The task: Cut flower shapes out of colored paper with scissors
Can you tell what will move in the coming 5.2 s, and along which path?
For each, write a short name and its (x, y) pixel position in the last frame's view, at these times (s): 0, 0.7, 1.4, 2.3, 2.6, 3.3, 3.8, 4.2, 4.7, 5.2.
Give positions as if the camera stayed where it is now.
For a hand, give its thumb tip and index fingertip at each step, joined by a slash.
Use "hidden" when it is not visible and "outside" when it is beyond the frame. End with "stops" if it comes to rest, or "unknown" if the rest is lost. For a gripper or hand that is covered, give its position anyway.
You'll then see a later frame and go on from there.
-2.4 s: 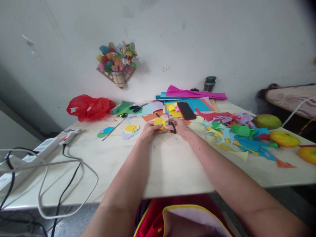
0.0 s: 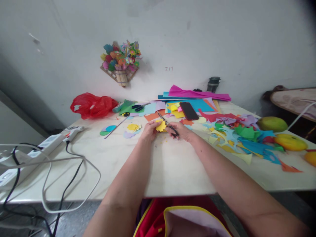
black-handled scissors: (167, 124) (167, 124) (168, 124) (168, 124) (168, 124) (172, 122) (173, 120) (173, 120) (169, 125) (169, 125)
right hand: (164, 130)/(166, 130) (163, 131)/(166, 130) (164, 131)/(166, 131) (164, 132)/(166, 130) (165, 131)/(167, 130) (166, 128)/(169, 123) (167, 125)/(170, 120) (167, 126)/(170, 121) (164, 130)/(169, 130) (164, 131)/(169, 131)

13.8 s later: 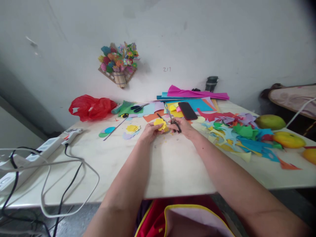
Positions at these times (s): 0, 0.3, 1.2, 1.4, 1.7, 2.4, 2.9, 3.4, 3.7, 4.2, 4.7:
black-handled scissors: (171, 120) (171, 119) (171, 121) (168, 124) (167, 124) (166, 125) (166, 125) (166, 125) (166, 124) (170, 122) (171, 121)
right hand: (166, 127)/(169, 123) (165, 125)/(169, 121) (165, 127)/(168, 123) (164, 128)/(168, 128) (164, 129)/(168, 131) (163, 131)/(167, 132) (163, 132)/(166, 132) (163, 132)/(165, 131) (162, 132)/(165, 131) (164, 129)/(168, 124) (166, 127)/(169, 122)

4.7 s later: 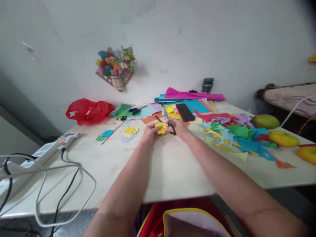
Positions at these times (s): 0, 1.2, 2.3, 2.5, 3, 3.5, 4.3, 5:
left hand: (163, 126)/(160, 126) (161, 125)/(158, 127) (160, 124)/(154, 127) (160, 123)/(155, 127) (160, 122)/(156, 126) (160, 122)/(156, 126) (159, 122)/(155, 125) (157, 122)/(155, 124)
right hand: (164, 129)/(167, 124) (163, 129)/(165, 129) (161, 133)/(164, 132) stops

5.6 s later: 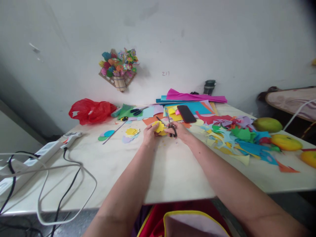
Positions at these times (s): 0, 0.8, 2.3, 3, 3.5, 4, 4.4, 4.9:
right hand: (163, 131)/(167, 127) (164, 129)/(168, 125) (164, 133)/(169, 135) stops

